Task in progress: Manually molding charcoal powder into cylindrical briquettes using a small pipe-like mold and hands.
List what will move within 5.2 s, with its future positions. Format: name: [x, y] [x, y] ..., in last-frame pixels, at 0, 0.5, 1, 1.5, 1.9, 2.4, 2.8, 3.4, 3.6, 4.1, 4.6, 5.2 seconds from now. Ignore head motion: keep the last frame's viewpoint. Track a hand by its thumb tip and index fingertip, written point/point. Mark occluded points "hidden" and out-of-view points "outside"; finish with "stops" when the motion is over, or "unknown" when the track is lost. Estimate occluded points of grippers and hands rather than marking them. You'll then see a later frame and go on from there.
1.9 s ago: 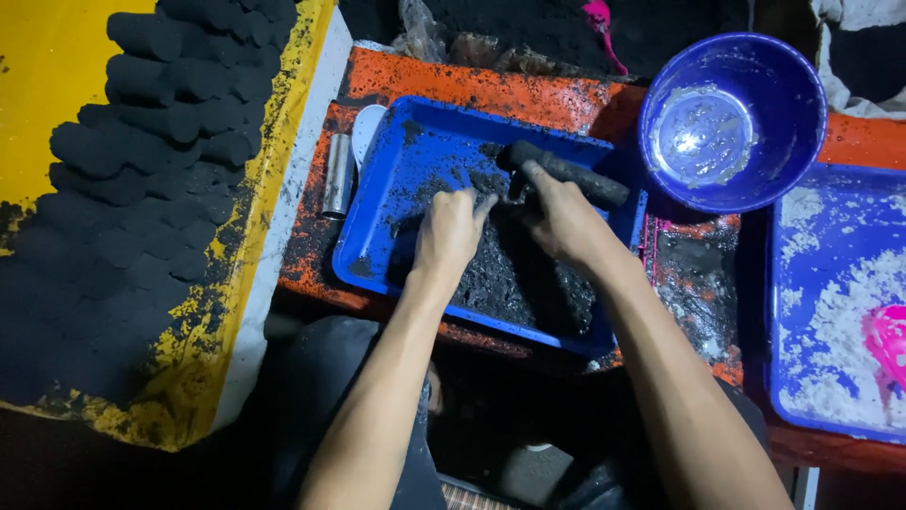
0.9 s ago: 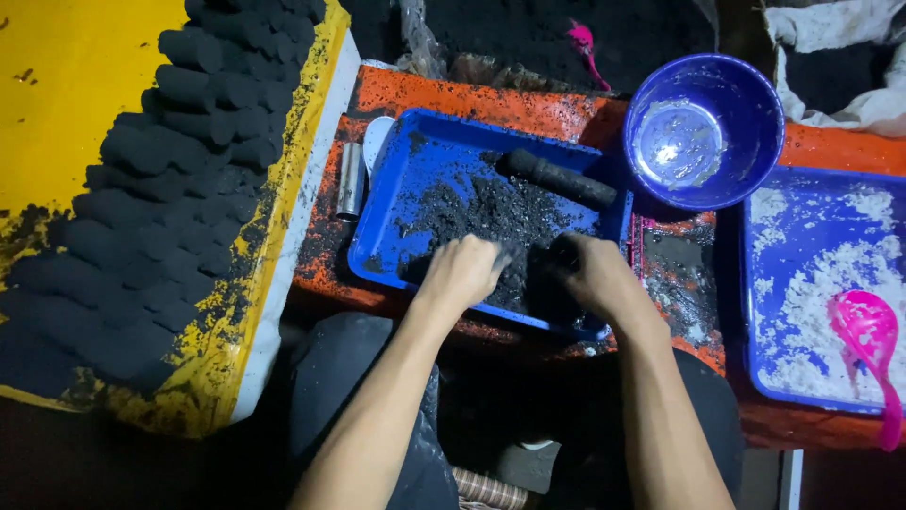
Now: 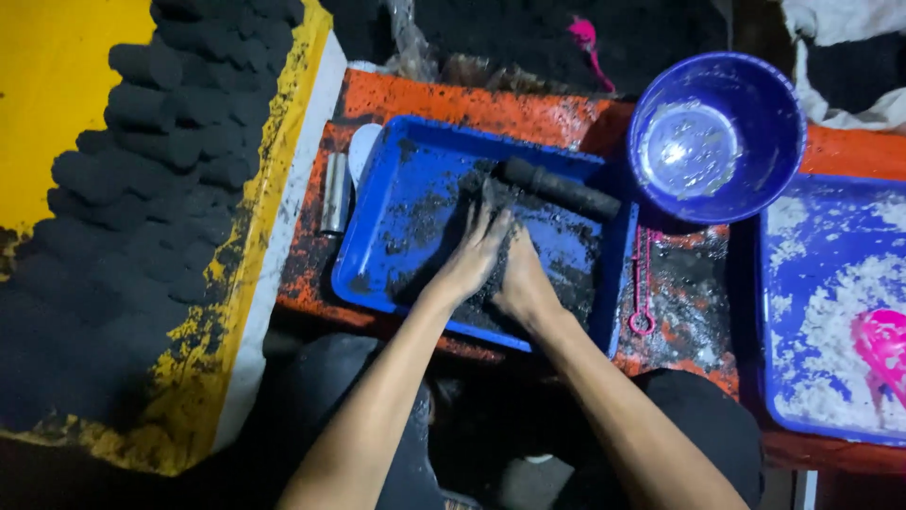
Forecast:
damp black charcoal mixture: [498, 248] [500, 251] [506, 254] [513, 264] [516, 267] [502, 260] [497, 257] [504, 263] [507, 264] [505, 268] [505, 266] [493, 262]
left hand: [511, 215]/[496, 203] [515, 200]/[509, 183] [511, 200]/[506, 194] [525, 197]/[505, 200] [517, 196]/[516, 217] [490, 209]/[492, 213] [487, 199]/[486, 212] [504, 223]/[492, 217] [497, 215]/[487, 230] [511, 228]/[492, 221] [495, 218]/[478, 229] [498, 214]/[476, 187]
right hand: [485, 291]/[501, 219] [496, 237]/[492, 245] [535, 275]/[527, 212] [526, 224]/[529, 193] [517, 224]/[513, 212] [521, 249]/[523, 214] [526, 247]/[528, 217] [529, 240]/[531, 203] [525, 237]/[525, 206] [534, 240]/[535, 218] [542, 246]/[540, 226] [478, 311]/[491, 212]

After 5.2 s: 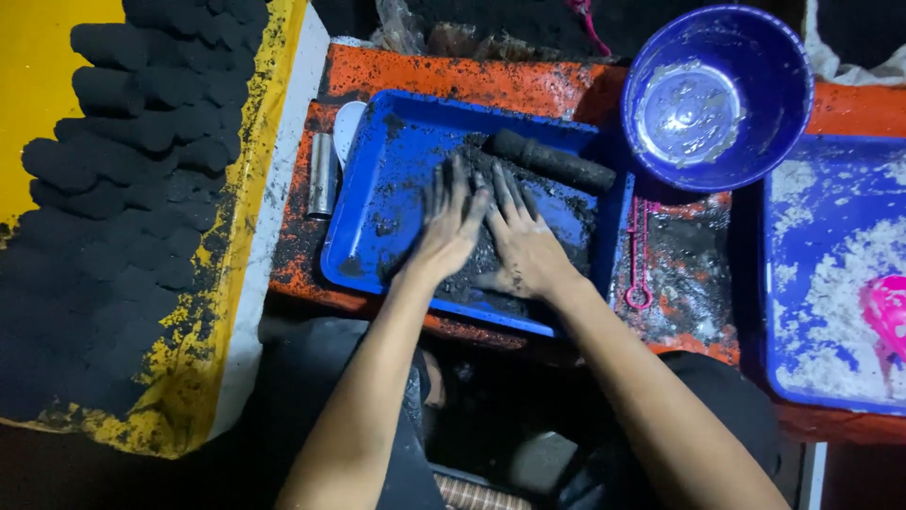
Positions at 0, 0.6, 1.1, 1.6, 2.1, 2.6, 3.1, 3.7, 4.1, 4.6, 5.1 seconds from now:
damp black charcoal mixture: [486, 234] [470, 205] [468, 201] [497, 229] [505, 225] [481, 225] [453, 218] [435, 231] [452, 244] [454, 243] [457, 224]
left hand: [487, 182]/[465, 154] [470, 174]/[446, 149] [440, 162]/[424, 145] [507, 210]/[459, 164] [479, 203]/[466, 190] [488, 182]/[449, 147] [453, 167]/[428, 118] [362, 122]/[326, 108] [360, 135]/[351, 116] [381, 149]/[385, 139] [390, 136]/[393, 121]
right hand: [472, 285]/[482, 181] [464, 217]/[458, 203] [486, 232]/[473, 181] [505, 202]/[498, 175] [557, 246]/[565, 193] [483, 240]/[504, 168] [433, 198]/[427, 121] [409, 202]/[394, 149] [480, 285]/[454, 251] [462, 296]/[416, 267] [427, 291]/[384, 246]

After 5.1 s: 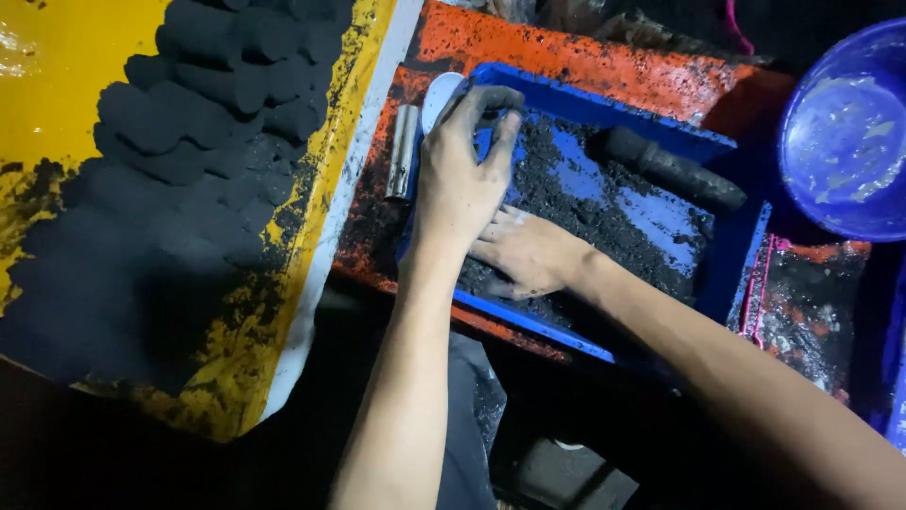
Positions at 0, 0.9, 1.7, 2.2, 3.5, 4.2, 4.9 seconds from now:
damp black charcoal mixture: [538, 227] [554, 243] [565, 245] [570, 246] [577, 236] [583, 238] [572, 234]
left hand: [510, 124]/[515, 107] [546, 171]/[538, 114] [551, 189]/[555, 150] [561, 198]/[560, 156] [515, 222]/[520, 197] [546, 171]/[529, 172] [553, 162]/[541, 161]
right hand: [494, 293]/[454, 239] [599, 215]/[598, 183] [581, 234]/[585, 223] [612, 202]/[608, 214] [649, 240]/[645, 226] [661, 231]/[659, 215] [639, 227]/[637, 220]

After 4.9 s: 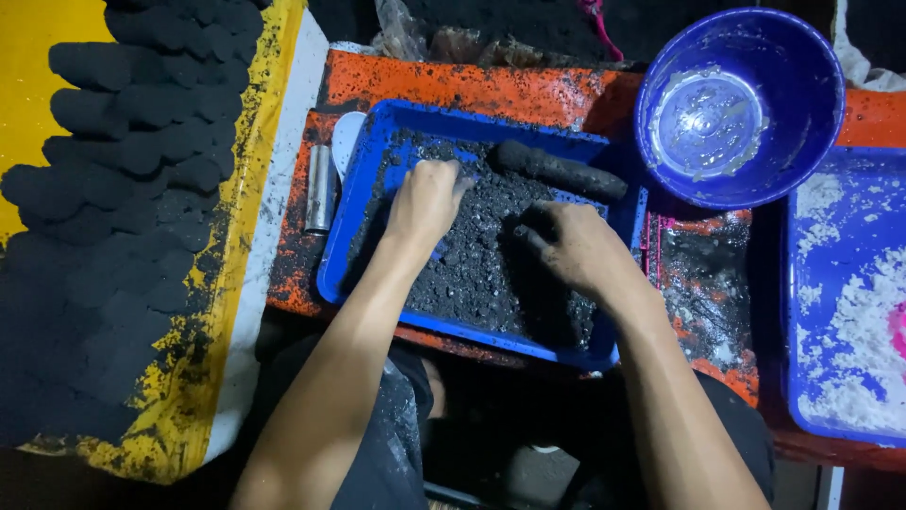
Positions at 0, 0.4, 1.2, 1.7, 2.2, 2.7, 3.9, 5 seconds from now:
damp black charcoal mixture: [484, 248] [484, 247] [501, 265] [510, 270] [495, 265] [501, 260] stops
left hand: [465, 183]/[455, 183] [448, 162]/[429, 160] [534, 288]/[538, 240] [523, 256]/[520, 243] [450, 235]/[404, 186] [514, 240]/[457, 210] [534, 328]/[511, 237] [466, 247]/[461, 199]
right hand: [527, 235]/[532, 229] [533, 242]/[532, 215] [564, 223]/[563, 186] [560, 217]/[565, 185] [557, 222]/[565, 189] [544, 231]/[557, 185] [535, 207]/[541, 184] [543, 224]/[545, 190]

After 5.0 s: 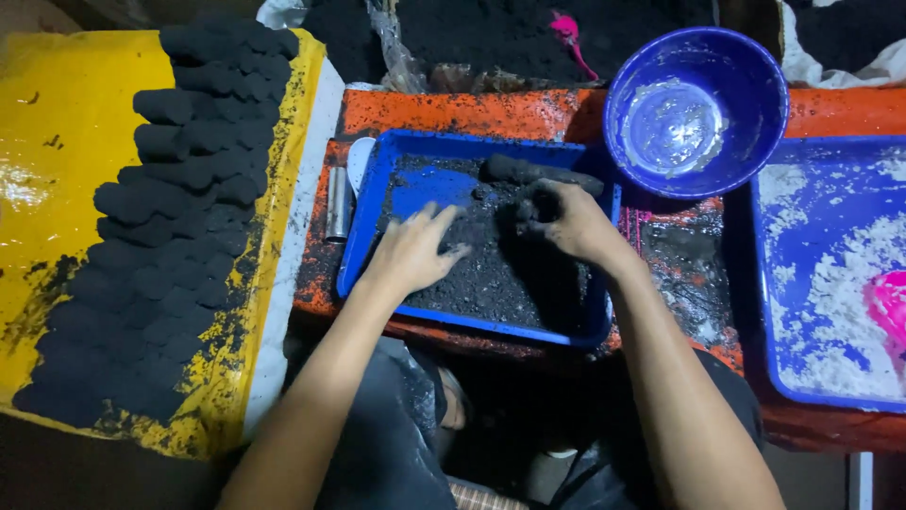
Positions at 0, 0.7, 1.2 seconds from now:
left hand: [461, 248]/[456, 210] [477, 252]/[416, 225] [514, 276]/[520, 255]

